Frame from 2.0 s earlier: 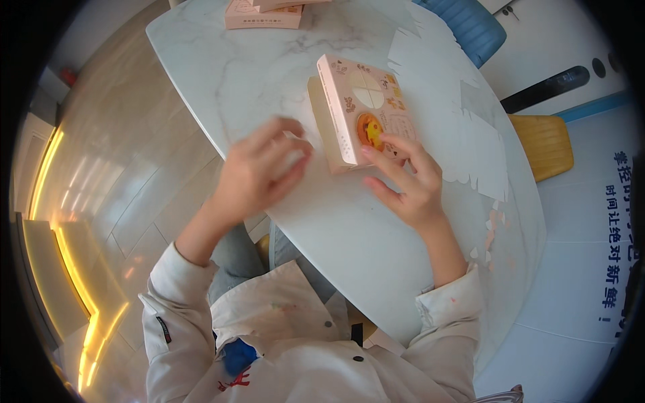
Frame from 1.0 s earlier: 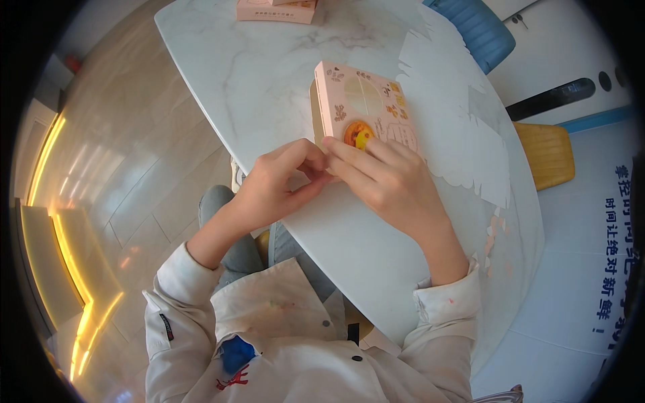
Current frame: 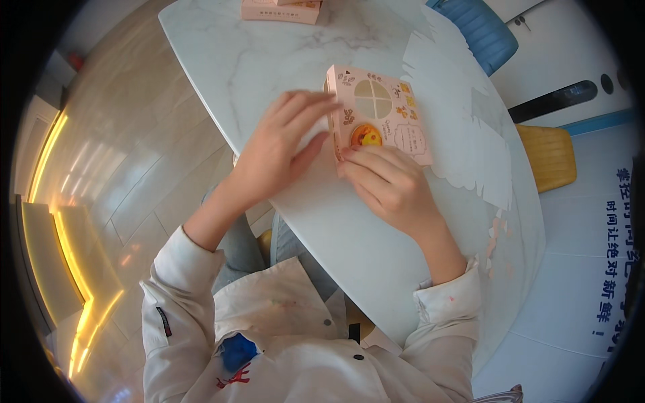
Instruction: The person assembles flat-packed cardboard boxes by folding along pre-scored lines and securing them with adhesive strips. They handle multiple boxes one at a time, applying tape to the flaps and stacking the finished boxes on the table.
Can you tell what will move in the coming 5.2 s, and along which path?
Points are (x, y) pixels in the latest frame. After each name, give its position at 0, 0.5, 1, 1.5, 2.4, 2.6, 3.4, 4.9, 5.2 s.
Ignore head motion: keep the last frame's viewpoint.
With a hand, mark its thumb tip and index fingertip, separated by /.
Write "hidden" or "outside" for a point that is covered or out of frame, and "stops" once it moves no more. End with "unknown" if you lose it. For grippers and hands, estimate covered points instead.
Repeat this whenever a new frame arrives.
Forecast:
pink printed pastry box: (378, 117) (382, 132) (379, 137) (404, 147) (411, 149) (411, 150) (411, 153) outside outside
left hand: (320, 136)/(340, 102) (350, 87)/(343, 84) (333, 96)/(331, 95) (348, 187)/(363, 171) (366, 189)/(383, 170) (368, 187)/(385, 171) (360, 191)/(374, 176) (380, 131)/(394, 93) (417, 149)/(414, 119)
right hand: (357, 177)/(350, 167) (368, 198)/(366, 187) (371, 201)/(372, 194) (392, 204)/(396, 173) (381, 191)/(388, 170) (381, 193)/(386, 178) (465, 173)/(470, 155) (431, 183)/(445, 152) (431, 153)/(449, 134)

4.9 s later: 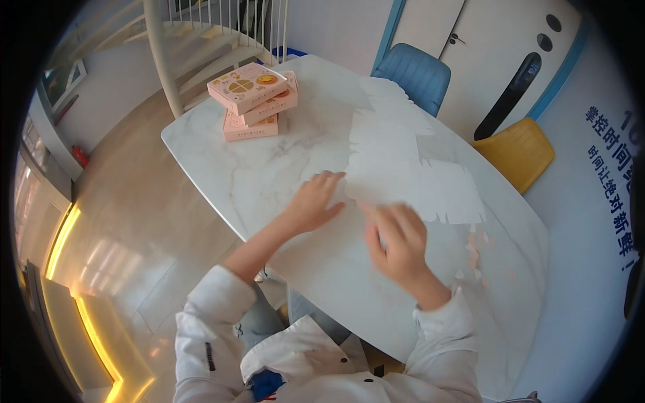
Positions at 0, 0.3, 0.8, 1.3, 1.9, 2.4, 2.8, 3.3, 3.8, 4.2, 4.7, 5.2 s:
flat box blank with round window, white inside and pink outside: (385, 166) (377, 168) (362, 170) (345, 173) (320, 225) (345, 222) (356, 224) (359, 227) (352, 227) (349, 227) (359, 237) (361, 238)
small cardboard cutout scraps: hidden hidden hidden hidden hidden hidden hidden hidden hidden hidden (378, 252) (377, 269)
left hand: (340, 204)/(341, 172) (379, 206)/(368, 184) (399, 217)/(388, 211) (346, 254)/(341, 232) (286, 298)/(293, 283) (295, 280)/(294, 245) (346, 271)/(344, 259) (328, 265)/(350, 264) (322, 272)/(349, 265) (325, 272)/(348, 267) (350, 279)/(356, 266) (351, 281)/(362, 271)
right hand: (365, 229)/(363, 206) (393, 205)/(404, 183) (392, 216)/(398, 208) (421, 195)/(425, 187) (385, 251)/(388, 251) (388, 278)/(382, 263) (386, 270)/(381, 266) (393, 266)/(383, 264) (385, 272)/(373, 262) (396, 260)/(419, 231) (375, 257)/(377, 255) (376, 276)/(375, 273)

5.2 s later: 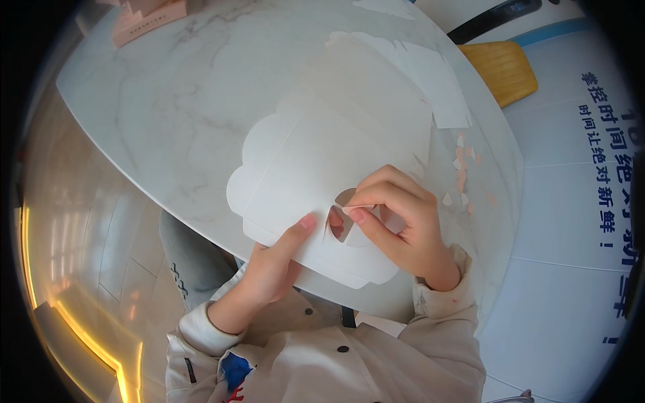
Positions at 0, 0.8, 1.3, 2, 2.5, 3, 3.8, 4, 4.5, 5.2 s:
flat box blank with round window, white inside and pink outside: (333, 161) (328, 153) (310, 137) (313, 141) (316, 138) (309, 137) (306, 131) (302, 130) (295, 123) (273, 120)
small cardboard cutout scraps: (357, 208) (436, 183) (430, 138) stops
quarter-circle cardboard cutout: hidden (369, 195) (359, 186) (364, 180) (402, 161) stops
quarter-circle cardboard cutout: hidden hidden hidden (352, 211) (351, 208) (350, 231) (353, 223) (354, 220) (357, 215) (379, 188)
left hand: (312, 225)/(329, 204) (320, 220)/(333, 206) (319, 231)/(329, 208) (317, 225)/(328, 203) (318, 220)/(327, 200) (318, 218)/(330, 200) (316, 221)/(323, 198) (315, 222)/(322, 198) (308, 216)/(317, 192) (298, 232)/(286, 188)
right hand: (352, 215)/(353, 213) (403, 183)/(405, 164) (355, 203)/(353, 173) (369, 182)/(354, 172) (396, 166)/(392, 144) (345, 238)/(351, 211) (350, 233)/(350, 218) (355, 230)/(347, 217) (352, 222)/(359, 205) (356, 224)/(345, 198)

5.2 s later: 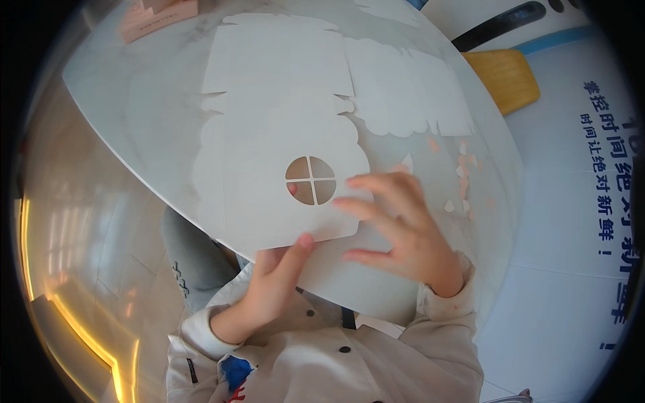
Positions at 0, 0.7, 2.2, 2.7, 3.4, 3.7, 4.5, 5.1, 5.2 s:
flat box blank with round window, white inside and pink outside: (280, 123) (273, 120) (217, 166) (221, 176) (197, 156) (195, 161) (192, 170) (251, 144) (270, 152)
quarter-circle cardboard cutout: (380, 198) (397, 178) stops
left hand: (303, 235)/(291, 190) (257, 239)/(251, 228) (265, 271)/(272, 259) (261, 253)/(263, 227) (244, 212)/(224, 199) (244, 183)/(225, 155) (184, 212)/(175, 190) (279, 275)/(284, 252) (260, 280)/(267, 260)
right hand: (359, 228)/(351, 202) (324, 226)/(333, 224) (314, 267)/(307, 252) (335, 241)/(332, 234) (317, 194)/(334, 188) (308, 184)/(330, 172) (300, 271)/(299, 251) (303, 273)/(298, 223) (321, 298)/(297, 253)

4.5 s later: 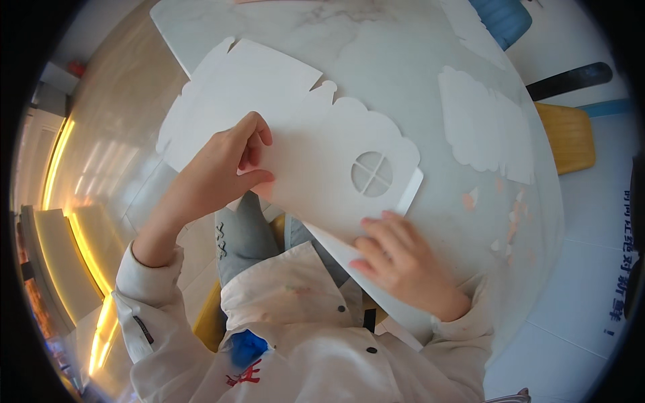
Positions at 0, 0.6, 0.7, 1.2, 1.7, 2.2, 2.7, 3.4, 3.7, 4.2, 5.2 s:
flat box blank with round window, white inside and pink outside: (287, 141) (347, 136) (365, 149) (359, 151) (347, 142) (344, 128) (334, 135) (343, 147) (340, 148) (320, 183) (330, 128)
left hand: (266, 177)/(264, 154) (337, 261)/(350, 242) (317, 261)/(332, 244) (307, 259)/(320, 233) (268, 196)/(266, 189) (315, 195)/(322, 170) (283, 203)/(289, 191) (333, 231)/(348, 201) (330, 233)/(345, 214) (321, 255)/(315, 251) (349, 259)/(355, 191)
right hand: (356, 263)/(364, 244) (356, 267)/(370, 219) (369, 293)/(364, 245) (348, 244)/(353, 221) (328, 204)/(339, 195) (335, 188)/(340, 144) (357, 215)/(363, 210) (379, 232)/(374, 184) (377, 254)/(377, 204) (381, 278)/(385, 268) (400, 194)/(396, 182)

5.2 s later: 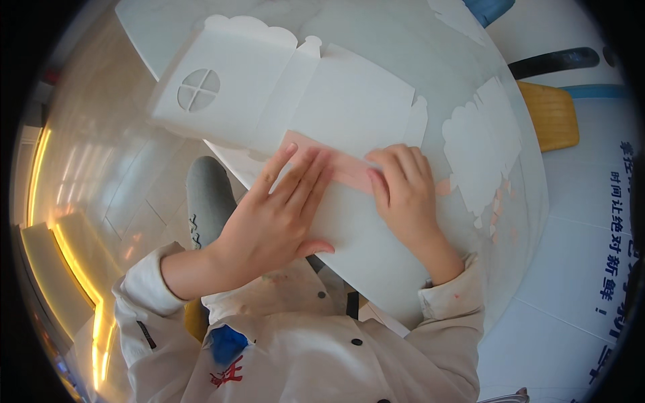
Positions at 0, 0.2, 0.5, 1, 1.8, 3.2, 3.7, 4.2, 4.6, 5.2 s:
flat box blank with round window, white inside and pink outside: (294, 106) (306, 104) (373, 145) (368, 147) (356, 126) (332, 136) (337, 129) (340, 133) (335, 134) (345, 136)
left hand: (323, 245)/(323, 171) (312, 252)/(300, 162) (297, 202)/(265, 128) (274, 249)/(282, 206) (293, 194)/(290, 158) (277, 203)/(268, 195) (260, 180)/(252, 146) (210, 178)/(228, 153) (271, 238)/(263, 225) (282, 217)/(268, 222)
right hand: (374, 172)/(369, 160) (364, 222)/(350, 210) (340, 262)/(329, 226) (351, 277)/(339, 211) (370, 209)/(384, 183) (333, 197)/(344, 198) (327, 178)/(346, 145) (355, 184)/(356, 134) (319, 207)/(325, 210) (317, 204)/(320, 208)

